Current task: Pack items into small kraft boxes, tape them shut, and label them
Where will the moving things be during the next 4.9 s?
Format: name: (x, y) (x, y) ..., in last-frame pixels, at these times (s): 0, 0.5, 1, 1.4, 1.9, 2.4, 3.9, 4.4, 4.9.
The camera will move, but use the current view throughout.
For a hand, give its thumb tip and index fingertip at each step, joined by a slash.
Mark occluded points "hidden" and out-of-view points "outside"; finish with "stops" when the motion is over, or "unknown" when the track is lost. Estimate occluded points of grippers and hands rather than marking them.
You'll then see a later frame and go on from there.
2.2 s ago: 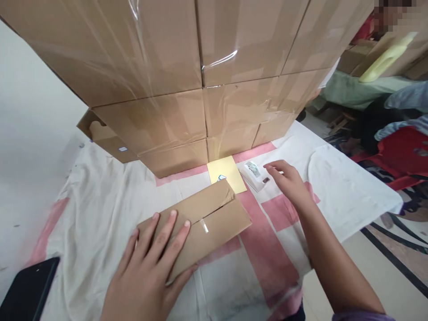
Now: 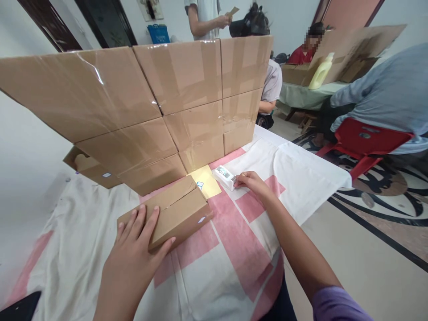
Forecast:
right hand: (234, 177)/(240, 183) (233, 178)/(244, 177) (239, 179)/(245, 175) (238, 181)/(245, 179) (240, 172)/(243, 179) (234, 178)/(235, 186) (238, 182)/(241, 188) (235, 185)/(239, 189) (234, 183)/(236, 191)

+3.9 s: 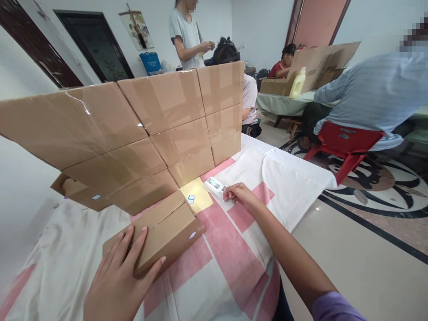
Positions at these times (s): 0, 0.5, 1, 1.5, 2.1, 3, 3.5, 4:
small kraft box: (157, 234) (157, 234) (157, 235) (154, 239) (162, 238) (167, 242) stops
strip of clear tape: hidden hidden hidden hidden (205, 203) (159, 228) (162, 229) (163, 229)
right hand: (228, 192)/(230, 198) (225, 195)/(230, 198) (224, 193)/(227, 201) (227, 190)/(230, 199) (207, 200)/(214, 209) (165, 224)/(172, 234) (170, 223)/(171, 236) (171, 226)/(175, 236)

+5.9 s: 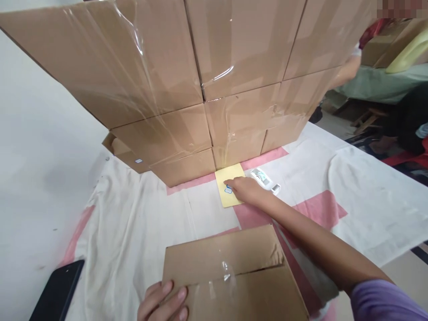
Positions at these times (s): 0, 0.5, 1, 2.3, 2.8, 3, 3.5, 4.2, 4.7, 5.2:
blue-bordered white label: (229, 185) (229, 180) (224, 180) (227, 213) (226, 204) (228, 174) (234, 182) (240, 186) (247, 192) (247, 192)
right hand: (235, 187)/(227, 185) (232, 179)/(232, 182) (228, 181)/(229, 180) (231, 211)/(235, 219) (230, 198)/(234, 207) (233, 175)/(234, 182) (235, 183)/(237, 182) (243, 237)/(250, 236) (253, 240)/(260, 247) (257, 237)/(267, 244)

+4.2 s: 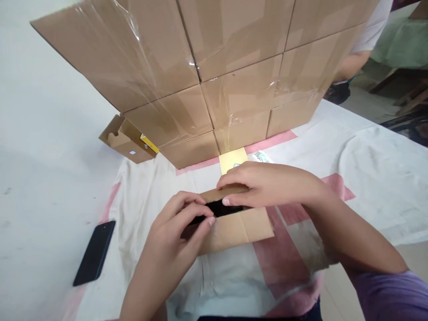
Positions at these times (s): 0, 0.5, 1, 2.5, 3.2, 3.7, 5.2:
small kraft box: (221, 219) (225, 225) (223, 223) (220, 225) (217, 224) (184, 218) (183, 219)
strip of clear tape: hidden (219, 228) (219, 225) hidden hidden hidden (182, 221)
blue-bordered white label: (238, 166) (240, 168) (240, 168) (240, 168) (240, 168) hidden (223, 169)
left hand: (208, 217)/(212, 221) (215, 212)/(218, 219) (216, 212)/(211, 209) (230, 247)/(221, 218) (230, 242)/(215, 212) (200, 232)/(186, 208) (201, 233)/(185, 209)
right hand: (228, 200)/(236, 202) (239, 205)/(245, 212) (243, 204)/(251, 209) (238, 206)/(246, 211) (241, 197)/(225, 195) (235, 171)/(226, 172) (221, 171)/(219, 168)

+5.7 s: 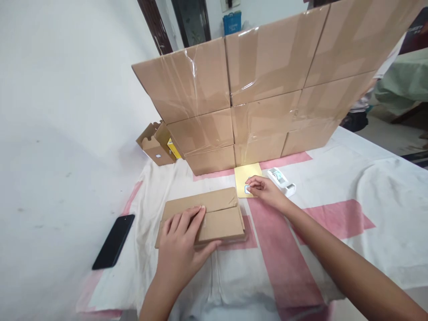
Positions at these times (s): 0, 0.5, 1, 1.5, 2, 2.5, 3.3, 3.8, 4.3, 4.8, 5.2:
blue-bordered white label: (248, 188) (248, 186) (249, 185) (248, 183) (248, 184) (248, 183) (251, 181) (254, 180) (260, 180) stops
blue-bordered white label: hidden hidden hidden (176, 159) (176, 159) (176, 158) (164, 181) (211, 203) (248, 193) (243, 203) (242, 216)
left hand: (214, 234)/(206, 208) (167, 149)/(166, 152) (173, 156)/(168, 153) (171, 157)/(166, 154) (171, 157)/(167, 155) (173, 157)/(169, 155) (162, 181)/(161, 180) (206, 198)/(208, 202) (224, 192)/(223, 183) (198, 238)/(205, 214) (200, 238)/(205, 212)
right hand: (247, 189)/(247, 186) (248, 184)/(247, 185) (247, 183)/(247, 181) (248, 183)/(245, 181) (248, 183)/(246, 183) (248, 183)/(246, 184) (250, 185)/(248, 181) (247, 196)/(243, 193) (253, 193)/(261, 208) (245, 200)/(254, 216) (242, 212)/(244, 223)

